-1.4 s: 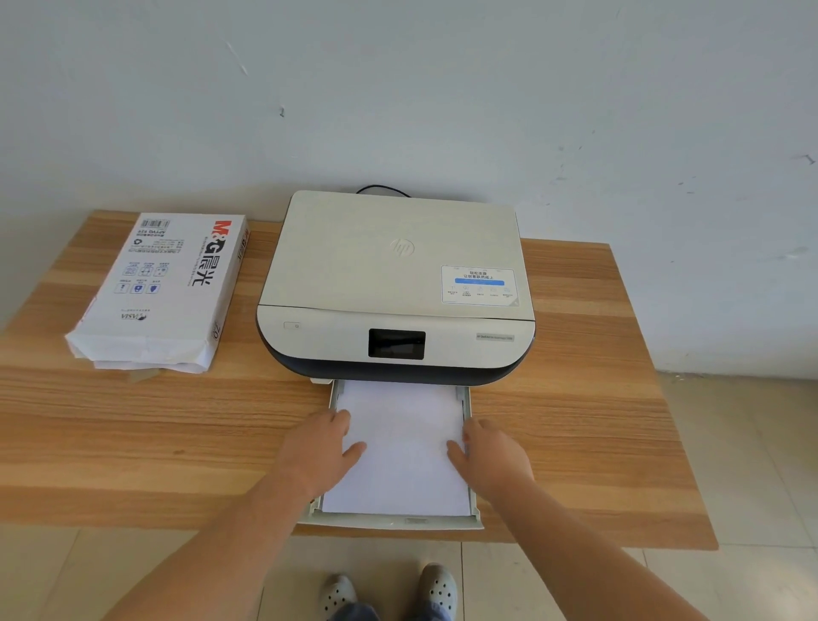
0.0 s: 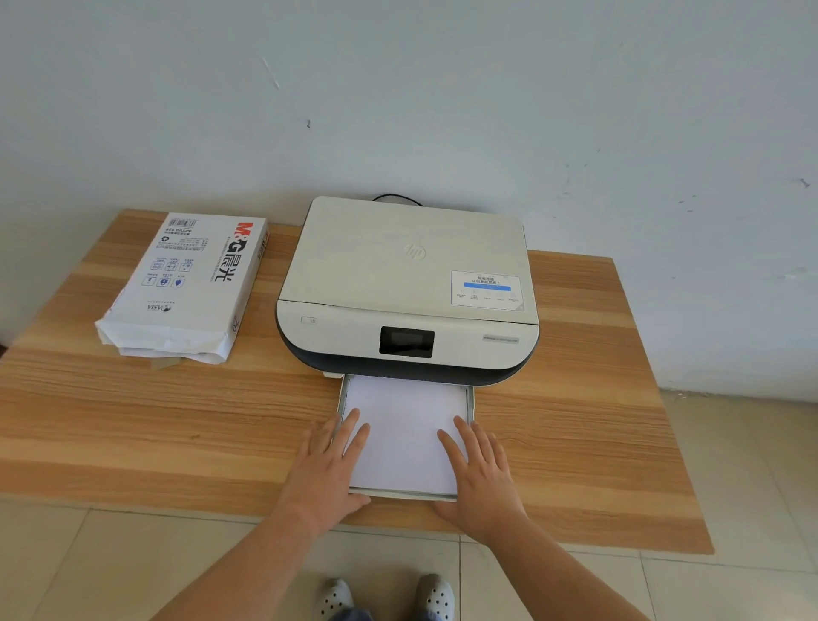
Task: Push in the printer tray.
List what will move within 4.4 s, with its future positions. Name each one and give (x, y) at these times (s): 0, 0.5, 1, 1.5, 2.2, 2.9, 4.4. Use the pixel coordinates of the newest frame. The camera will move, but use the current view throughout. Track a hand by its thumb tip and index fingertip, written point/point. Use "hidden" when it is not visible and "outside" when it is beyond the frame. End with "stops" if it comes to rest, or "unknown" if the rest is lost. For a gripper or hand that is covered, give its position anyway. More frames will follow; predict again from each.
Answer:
printer paper tray with white paper: (404, 438) (405, 429) (403, 420) (405, 411) (407, 396) (408, 390) (407, 386)
left hand: (375, 488)/(366, 415) (378, 472)/(367, 399) (376, 454)/(365, 377) (380, 438)/(374, 362) (379, 411)/(376, 337) (380, 400)/(375, 331) (368, 399)/(370, 338)
right hand: (431, 518)/(445, 443) (432, 497)/(442, 418) (432, 479)/(441, 398) (435, 442)/(442, 372) (439, 412)/(446, 344) (439, 412)/(450, 342) (440, 404)/(450, 345)

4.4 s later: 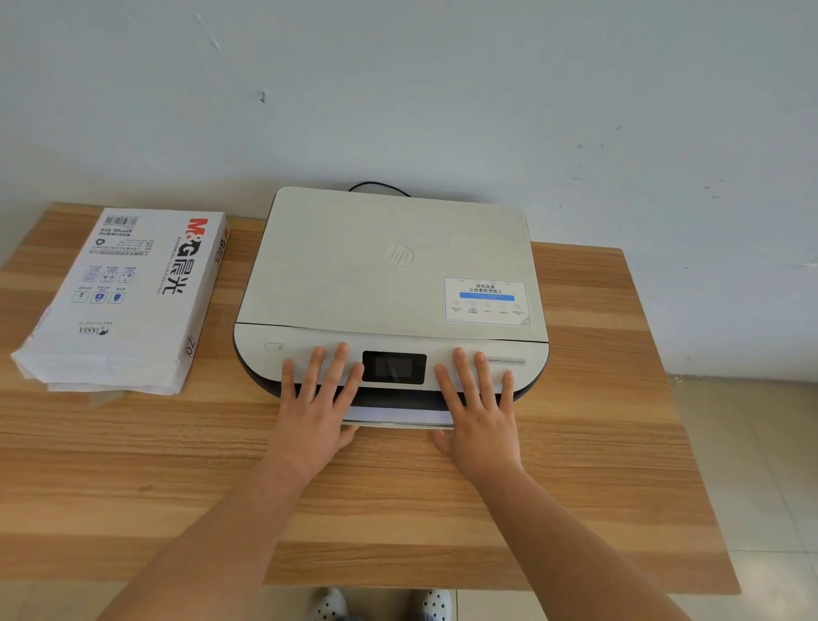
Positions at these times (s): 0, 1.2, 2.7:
left hand: (351, 432)/(351, 362) (344, 414)/(349, 359) (374, 423)/(364, 364)
right hand: (435, 435)/(445, 367) (434, 416)/(445, 363) (427, 430)/(442, 364)

